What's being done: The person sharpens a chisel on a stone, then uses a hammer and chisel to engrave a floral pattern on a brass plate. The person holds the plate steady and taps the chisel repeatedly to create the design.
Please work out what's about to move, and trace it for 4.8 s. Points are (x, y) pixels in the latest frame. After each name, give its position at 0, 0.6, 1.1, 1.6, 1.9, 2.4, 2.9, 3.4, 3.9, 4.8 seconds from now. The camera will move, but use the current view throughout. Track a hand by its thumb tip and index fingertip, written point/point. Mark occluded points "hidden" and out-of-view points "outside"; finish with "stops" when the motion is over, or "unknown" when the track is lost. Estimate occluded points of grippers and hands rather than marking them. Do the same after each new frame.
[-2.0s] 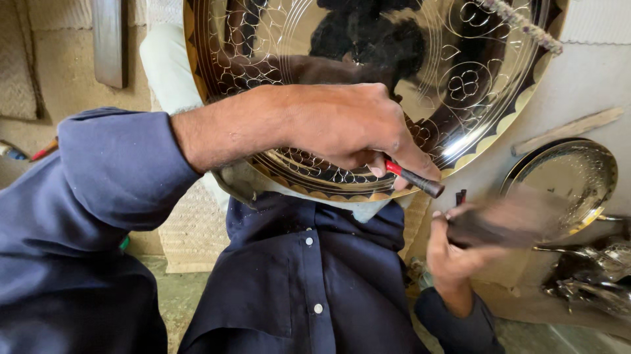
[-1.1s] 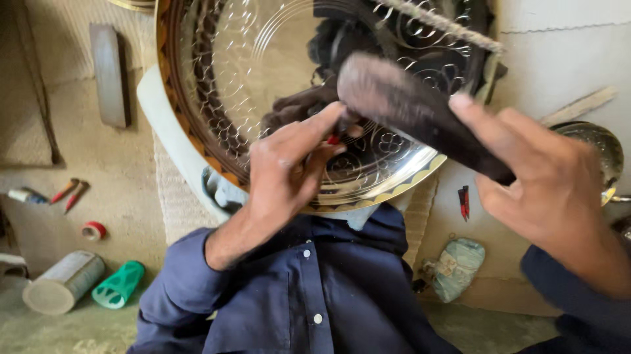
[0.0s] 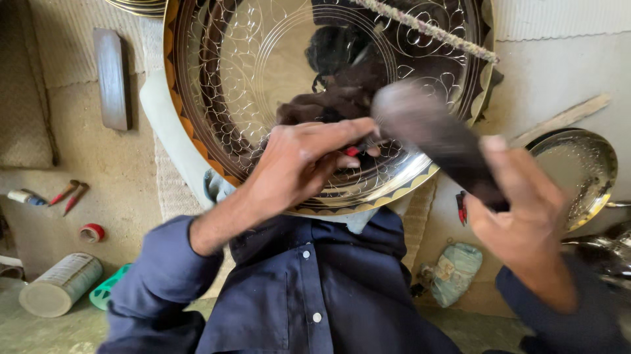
small metal chisel with red tape: (360, 146) (378, 174) (349, 144) (347, 151) (375, 168) (374, 213) (365, 165) (365, 172) (335, 141) (331, 149)
dark wooden mallet stick: (444, 144) (452, 175) (451, 120) (423, 141) (487, 165) (449, 256) (454, 198) (440, 183) (461, 113) (541, 94)
left hand: (348, 155)/(377, 124) (334, 172)/(398, 162) (332, 157)/(352, 120) (337, 159)/(362, 128) (355, 169)/(388, 154) (354, 210)/(403, 220) (347, 178)/(388, 153) (346, 179)/(385, 157) (325, 160)/(336, 118) (332, 164)/(336, 124)
right hand: (477, 189)/(493, 148) (442, 207)/(485, 180) (467, 174)/(479, 115) (488, 188)/(470, 146) (445, 207)/(477, 169) (428, 228)/(443, 226) (408, 207)/(455, 192) (440, 221)/(474, 193) (475, 177)/(504, 104) (481, 178)/(478, 157)

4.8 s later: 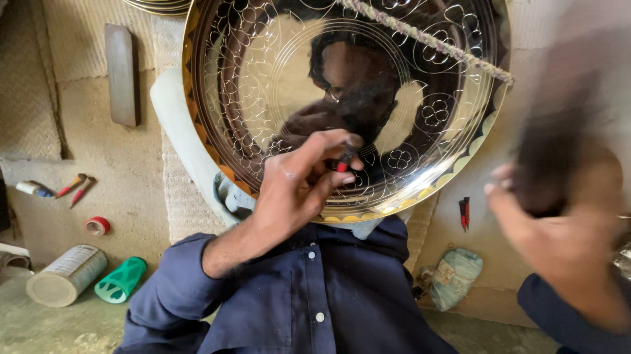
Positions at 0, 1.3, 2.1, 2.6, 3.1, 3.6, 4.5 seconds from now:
small metal chisel with red tape: (345, 159) (374, 190) (345, 155) (328, 153) (360, 163) (378, 182) (369, 227)
dark wooden mallet stick: (562, 113) (437, 194) (432, 149) (427, 130) (527, 153) (477, 188) (442, 261)
left hand: (346, 173)/(352, 135) (331, 190)/(387, 176) (334, 175)/(351, 131) (333, 177)/(326, 138) (349, 184)/(367, 145) (349, 190)/(390, 168) (343, 228)/(393, 235)
right hand: (495, 192)/(494, 174) (450, 239)/(471, 203) (492, 208)/(481, 137) (484, 183)/(463, 98) (491, 210)/(561, 165) (453, 225)/(473, 200) (423, 251)/(425, 254)

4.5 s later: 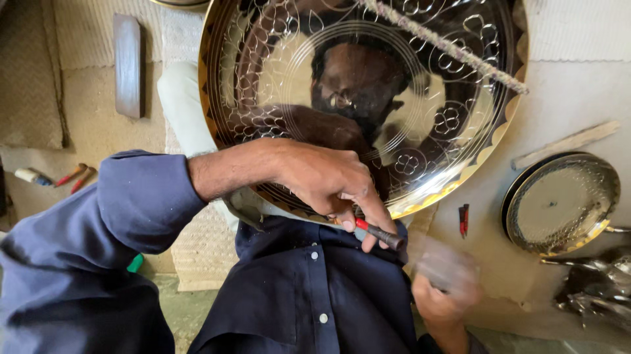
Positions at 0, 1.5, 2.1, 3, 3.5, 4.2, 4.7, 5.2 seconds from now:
small metal chisel with red tape: (376, 231) (362, 168) (350, 160) (369, 171) (377, 181) (365, 163) (348, 167) hidden
dark wooden mallet stick: (444, 267) (469, 205) (457, 152) (539, 173) (490, 187) (497, 145) (452, 167) (522, 226)
left hand: (350, 231)/(400, 240) (347, 190)/(376, 151) (338, 186)/(354, 143) (356, 187)/(386, 152) (352, 196)/(390, 165) (353, 189)/(372, 148) (356, 188)/(373, 152) outside
right hand: (424, 258)/(427, 260) (454, 241)/(501, 211) (480, 214)/(491, 140) (478, 227)/(520, 187) (477, 232)/(503, 194) (490, 212)/(536, 134) (479, 214)/(501, 153) (433, 198)/(485, 191)

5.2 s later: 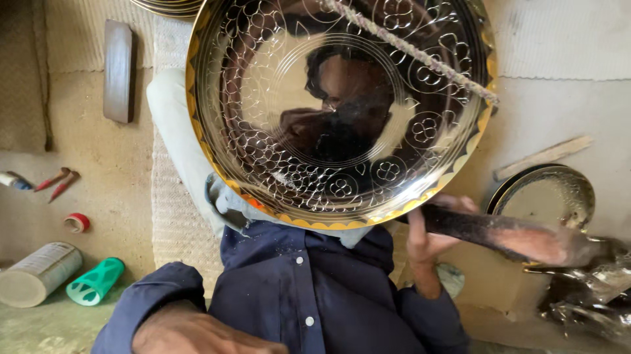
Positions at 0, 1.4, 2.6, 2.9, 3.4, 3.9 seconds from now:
small metal chisel with red tape: hidden (368, 140) (401, 168) (404, 186) (403, 208) (411, 161)
dark wooden mallet stick: (498, 234) (452, 132) (486, 190) (513, 225) (469, 243) (496, 224)
left hand: outside (359, 152)/(375, 110) (373, 170)/(428, 151) (372, 183)/(439, 178) (378, 204)/(431, 216) (378, 167)/(434, 150)
right hand: (415, 205)/(464, 199) (495, 186)/(506, 128) (479, 218)/(541, 193) (461, 232)/(529, 229) (451, 230)/(507, 232) (450, 226)/(517, 240)

